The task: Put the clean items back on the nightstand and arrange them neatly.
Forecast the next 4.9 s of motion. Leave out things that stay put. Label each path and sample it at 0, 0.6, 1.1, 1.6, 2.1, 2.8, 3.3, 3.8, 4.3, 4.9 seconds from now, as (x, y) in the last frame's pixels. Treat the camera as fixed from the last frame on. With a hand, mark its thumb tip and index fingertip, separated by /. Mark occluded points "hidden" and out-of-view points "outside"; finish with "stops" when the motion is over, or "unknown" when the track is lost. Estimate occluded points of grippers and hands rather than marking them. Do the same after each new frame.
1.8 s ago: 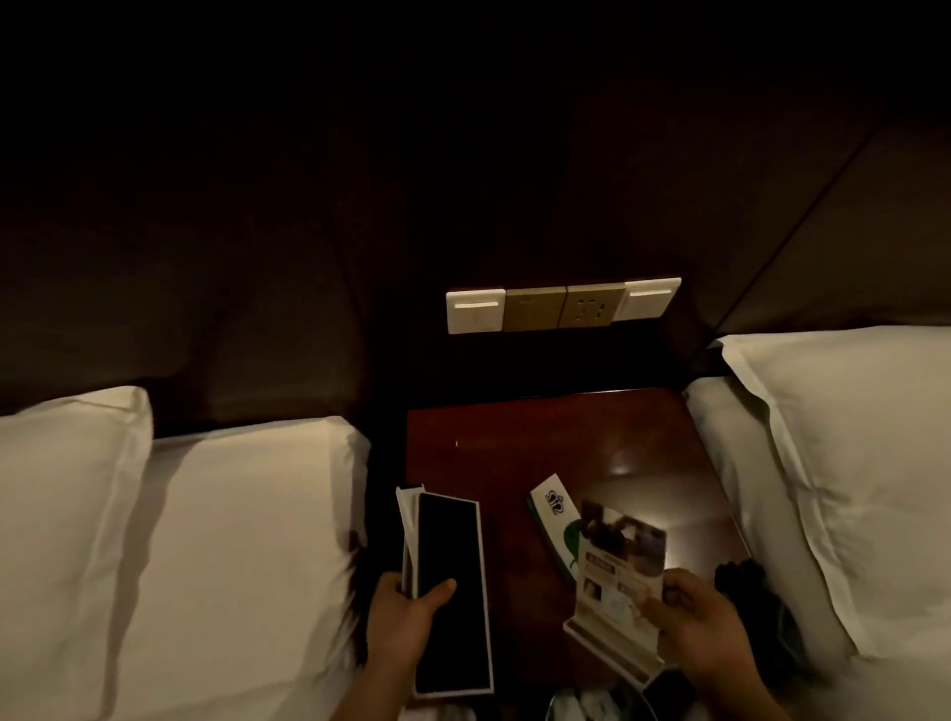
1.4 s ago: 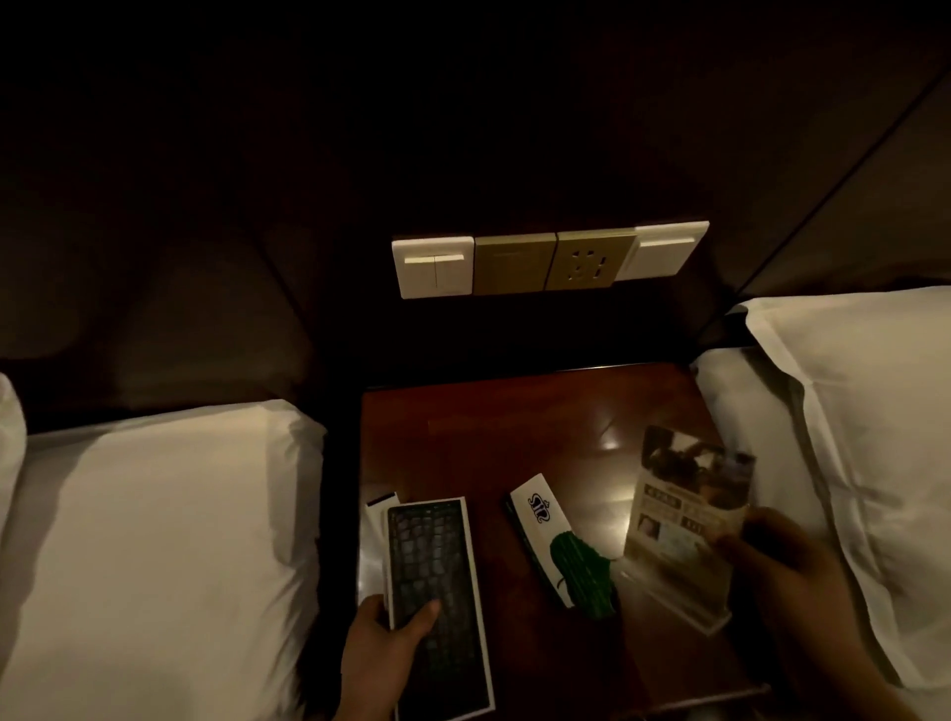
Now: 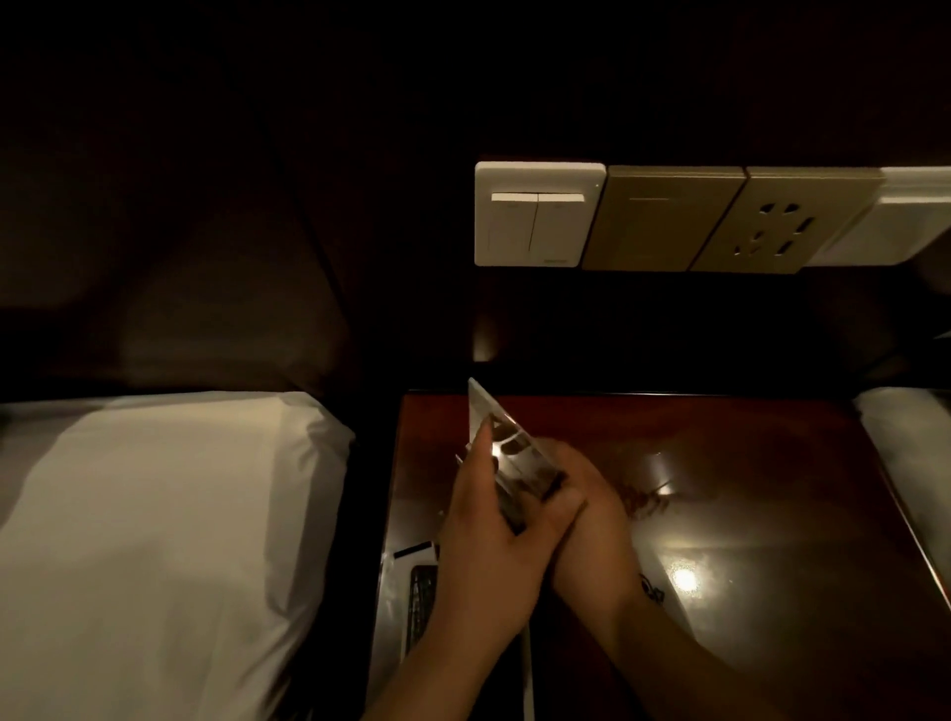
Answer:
acrylic price sign stand: (510, 453) (497, 438) (469, 410) (458, 411) stops
white card with green leaf: (654, 598) (654, 598) (654, 598) (654, 598) (654, 598) (664, 593) (620, 472) (590, 429) (591, 421) (586, 418)
left hand: (581, 496)/(494, 405) (451, 420)/(469, 395) (428, 473)/(443, 386) (429, 480)/(417, 380) (464, 638)/(477, 561) (537, 690)/(529, 608) (537, 691)/(520, 589) stops
right hand: (528, 477)/(507, 465) (531, 439)/(529, 422) (507, 406)/(511, 405) (493, 413)/(501, 404) (746, 674)/(721, 607) (723, 585)/(704, 550) (675, 454)/(655, 432) (644, 407)/(624, 382) (644, 397)/(623, 370) (638, 391)/(618, 367)

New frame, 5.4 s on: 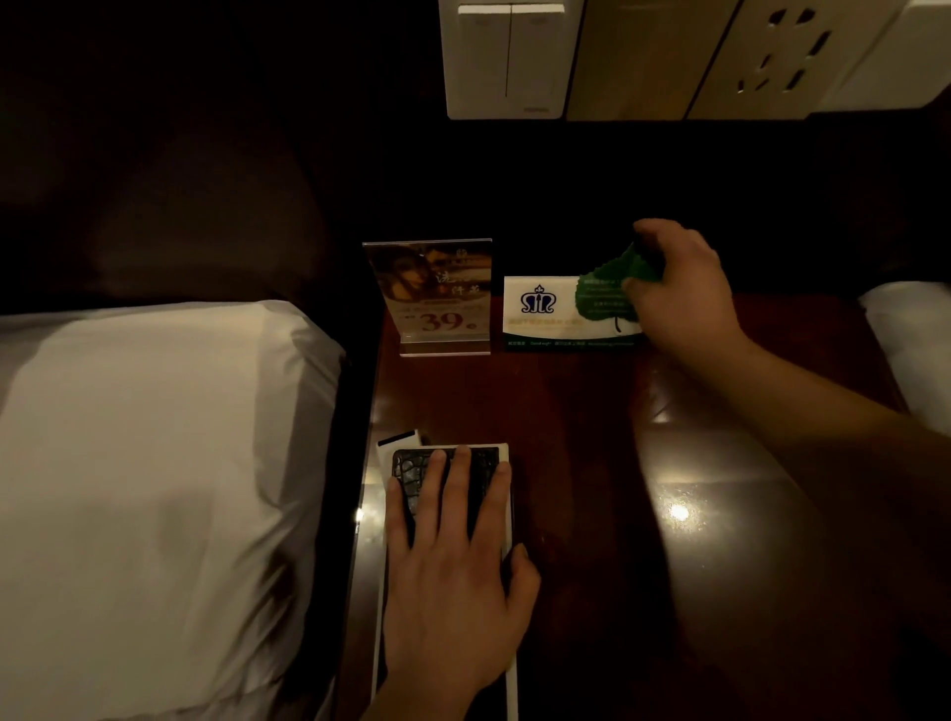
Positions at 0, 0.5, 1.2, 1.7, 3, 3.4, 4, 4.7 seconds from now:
black folder with white edging: (447, 580) (447, 580) (450, 590) (451, 589) (489, 622) stops
left hand: (515, 553)/(496, 472) (516, 552)/(496, 470) (422, 623)/(404, 591) (413, 574)/(445, 593) (472, 665)/(425, 548) (472, 655)/(418, 546) (478, 643)/(421, 535) (469, 657)/(409, 543)
right hand: (635, 280)/(640, 223) (640, 357)/(671, 306) (512, 669)/(525, 580) (488, 620)/(516, 548) (509, 633)/(531, 590) (500, 627)/(515, 589) (502, 491)/(506, 463) (516, 598)/(514, 560)

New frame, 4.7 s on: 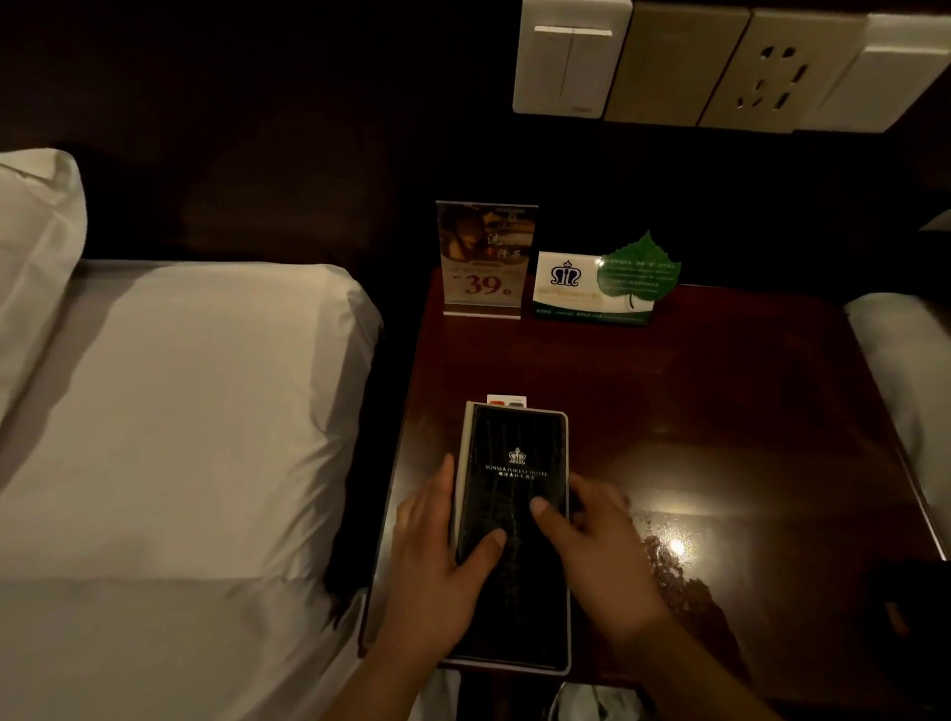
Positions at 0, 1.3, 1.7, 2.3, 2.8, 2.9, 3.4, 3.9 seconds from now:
black folder with white edging: (511, 529) (509, 525) (495, 519) (488, 509) stops
left hand: (496, 532)/(449, 449) (492, 525)/(443, 448) (481, 516)/(434, 439) (471, 511)/(431, 437) (474, 514)/(434, 437) (474, 514)/(429, 438) (476, 511)/(435, 435) (469, 501)/(429, 437)
right hand: (536, 496)/(535, 470) (544, 407)/(553, 383) (523, 507)/(520, 477) (515, 499)/(513, 469) (506, 424)/(537, 386) (494, 398)/(524, 380) (540, 478)/(542, 456) (549, 502)/(542, 490)

